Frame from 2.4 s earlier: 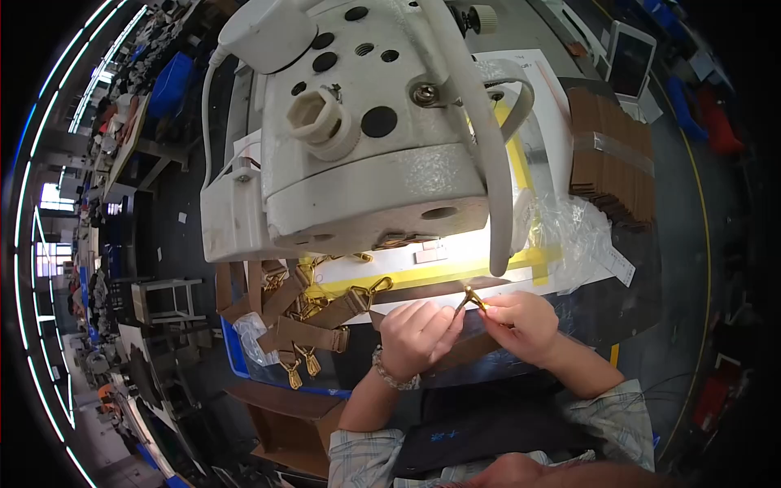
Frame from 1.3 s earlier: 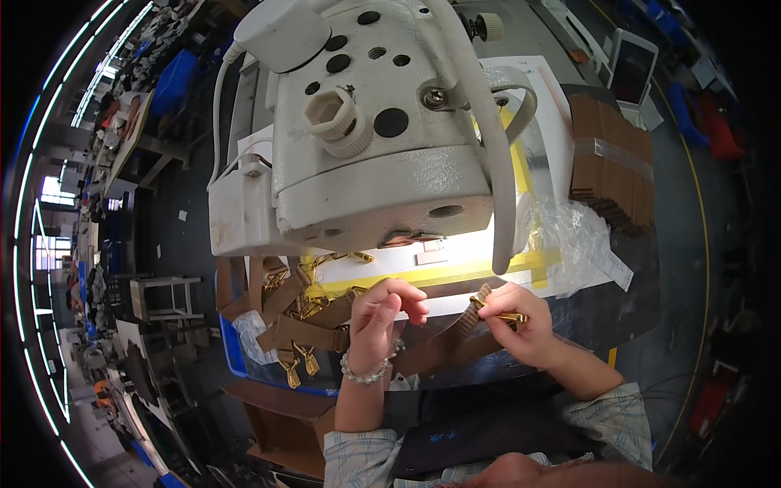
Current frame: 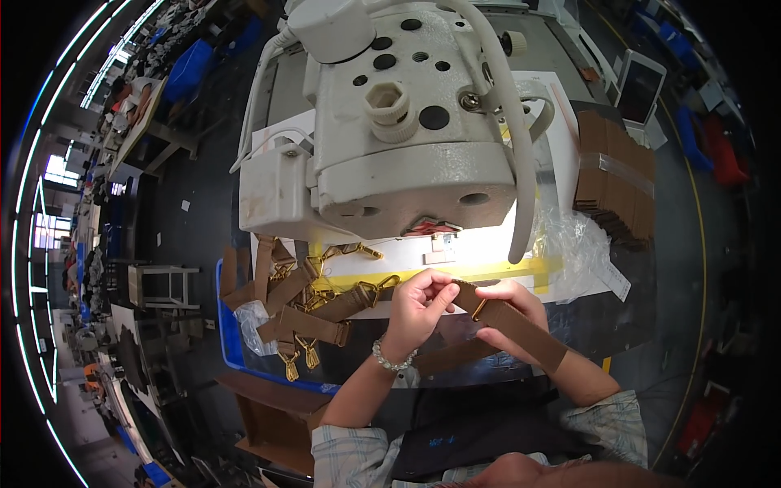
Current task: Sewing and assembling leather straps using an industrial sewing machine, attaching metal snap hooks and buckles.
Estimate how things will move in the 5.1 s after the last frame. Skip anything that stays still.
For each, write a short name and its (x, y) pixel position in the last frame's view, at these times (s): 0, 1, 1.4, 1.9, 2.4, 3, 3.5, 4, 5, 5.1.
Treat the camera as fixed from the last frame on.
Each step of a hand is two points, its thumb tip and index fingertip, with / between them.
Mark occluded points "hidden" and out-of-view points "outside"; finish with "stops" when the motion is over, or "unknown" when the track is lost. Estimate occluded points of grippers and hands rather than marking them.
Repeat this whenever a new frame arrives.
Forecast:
brown webbing strap: (510, 323) (490, 238) (497, 235) (496, 240) (493, 241) (482, 241) (489, 241) (480, 240) (487, 249) (488, 250)
gold metal snap hook: (481, 310) (460, 234) (467, 242) (471, 248) (471, 244) (472, 240) (465, 243) (465, 244) (469, 242) (472, 243)
left hand: (455, 288)/(454, 284) (466, 282)/(462, 243) (432, 269)/(452, 246) (443, 280)/(456, 256) (436, 270)/(450, 251) (428, 266)/(427, 244) (461, 284)/(455, 248) (475, 286)/(456, 241) (483, 288)/(464, 246) (484, 289)/(465, 245)
right hand: (483, 327)/(478, 303) (475, 246)/(469, 234) (475, 245)/(472, 242) (483, 256)/(478, 242) (479, 253)/(480, 232) (479, 235)/(488, 249) (475, 251)/(471, 227) (478, 258)/(465, 230) (478, 254)/(468, 233) (475, 249)/(466, 232)

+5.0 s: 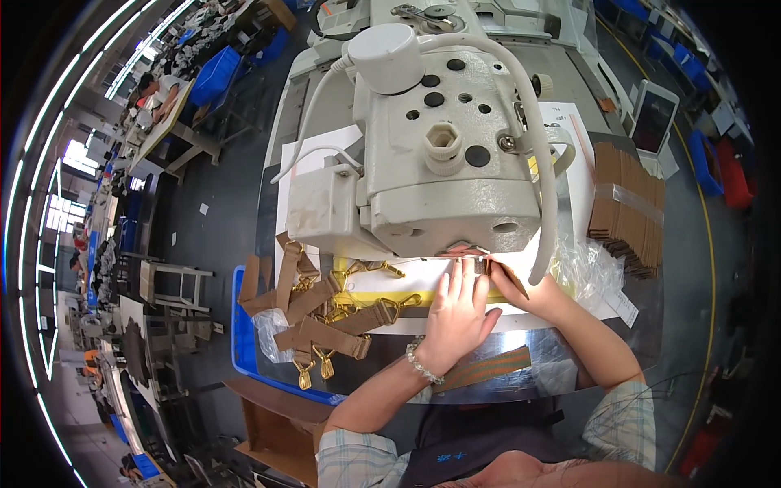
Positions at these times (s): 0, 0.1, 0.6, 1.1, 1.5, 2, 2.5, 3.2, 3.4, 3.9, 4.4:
brown webbing strap: (504, 273) (506, 274) (503, 283) (506, 287) (506, 291) (509, 292) (516, 283) (518, 292) (523, 296) (520, 298) (516, 302)
left hand: (498, 311)/(482, 269) (499, 311)/(484, 269) (487, 318)/(479, 282) (496, 316)/(484, 282) (498, 315)/(485, 279) (498, 314)/(488, 276) (502, 312)/(489, 276) (486, 316)/(488, 288) (487, 316)/(487, 287) (485, 314)/(483, 286) (470, 313)/(471, 288)
right hand: (495, 278)/(488, 257) (493, 273)/(486, 256) (488, 271)/(486, 260) (491, 278)/(479, 257) (497, 278)/(482, 256) (497, 279)/(482, 257) (504, 276)/(491, 259) (516, 277)/(502, 260) (522, 287)/(517, 269) stops

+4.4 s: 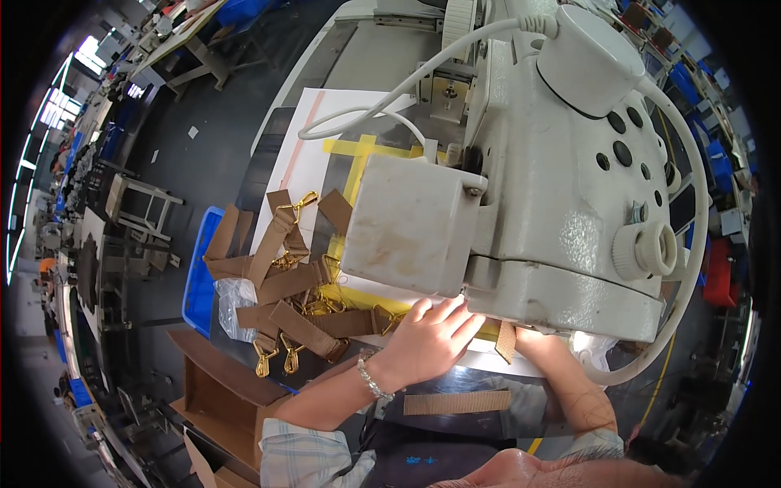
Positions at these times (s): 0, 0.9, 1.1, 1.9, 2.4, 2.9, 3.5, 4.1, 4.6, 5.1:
left hand: (465, 341)/(474, 317) (467, 336)/(463, 324) (467, 331)/(466, 320) (449, 318)/(457, 304) (445, 312)/(450, 297) (453, 318)/(449, 315) (464, 312)/(455, 308) (463, 316)/(454, 311) (454, 319)/(462, 306) (456, 302)/(454, 291)
right hand: (507, 316)/(511, 300) (507, 327)/(508, 308) (508, 317)/(503, 303) (506, 324)/(493, 305) (505, 332)/(500, 314) (504, 324)/(501, 307) (498, 316)/(493, 306) (496, 316)/(494, 305) (507, 314)/(502, 304) (508, 318)/(487, 302)

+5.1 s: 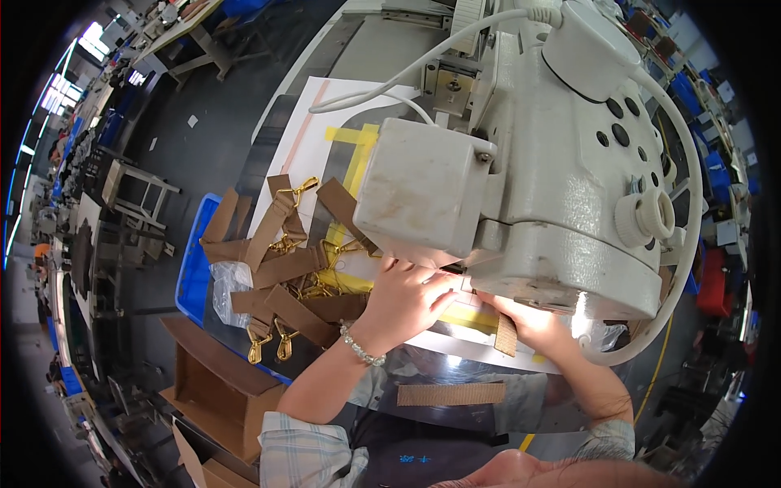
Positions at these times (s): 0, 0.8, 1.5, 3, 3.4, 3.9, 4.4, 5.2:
brown webbing strap: (506, 329) (509, 328) (506, 328) (513, 321) (513, 323) (508, 335) (517, 334) (517, 347)
left hand: (454, 293)/(452, 281) (457, 310)/(464, 296) (445, 304)/(464, 291) (456, 305)/(472, 290) (448, 304)/(447, 291) (441, 301)/(415, 297) (444, 306)/(425, 300) (430, 295)/(420, 296)
right hand: (504, 313)/(484, 295) (505, 311)/(491, 294) (500, 312)/(484, 294) (499, 303)/(494, 290) (497, 311)/(492, 295) (502, 317)/(500, 303) (498, 322)/(493, 308) (494, 313)/(490, 296)

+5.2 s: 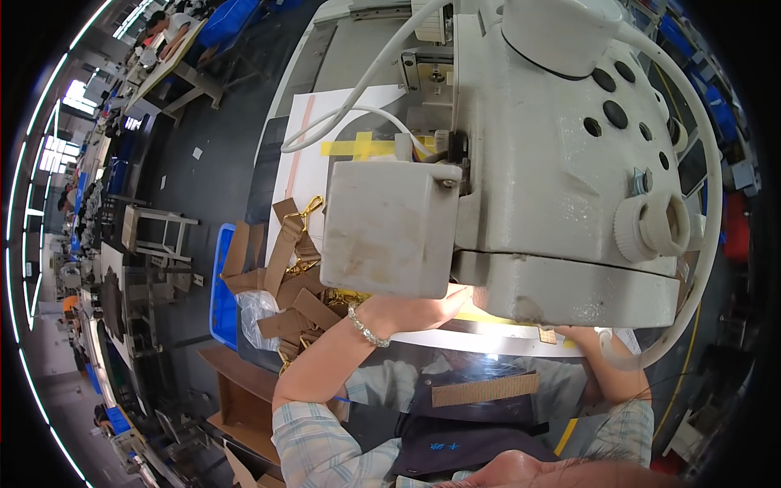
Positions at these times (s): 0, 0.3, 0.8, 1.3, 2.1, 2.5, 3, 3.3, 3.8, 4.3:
left hand: (451, 294)/(441, 297) (462, 300)/(466, 292) (468, 310)/(481, 297) (471, 310)/(484, 293) (462, 306)/(478, 288) (467, 307)/(473, 296) (461, 302)/(461, 295) (472, 309)/(470, 299) (481, 311)/(461, 306) (471, 305)/(469, 304)
right hand: (522, 298)/(515, 282) (526, 298)/(518, 280) (530, 299)/(523, 279) (539, 298)/(536, 274) (540, 303)/(524, 286) (533, 302)/(529, 287) (534, 302)/(534, 288) (535, 304)/(536, 290) (531, 302)/(535, 287) (530, 299)/(533, 284)

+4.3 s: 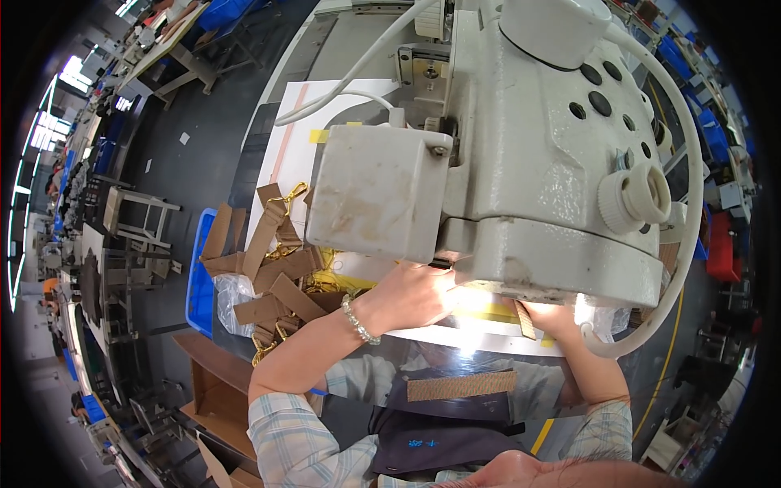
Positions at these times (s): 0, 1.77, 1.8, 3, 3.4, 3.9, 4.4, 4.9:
brown webbing strap: (525, 317) (520, 319) (520, 318) (512, 319) (512, 317) (516, 313) (518, 311) (521, 298)
left hand: (450, 299)/(448, 298) (444, 294)/(457, 277) (444, 294)/(458, 276) (450, 302)/(470, 292) (444, 303)/(464, 291) (458, 305)/(469, 292) (457, 302)/(466, 287) (455, 295)/(470, 277)
right hand: (509, 298)/(513, 283) (515, 298)/(511, 285) (516, 298)/(512, 285) (547, 288)/(521, 275) (530, 290)/(516, 270) (510, 297)/(494, 279) (511, 292)/(496, 277) (514, 282)/(505, 271)

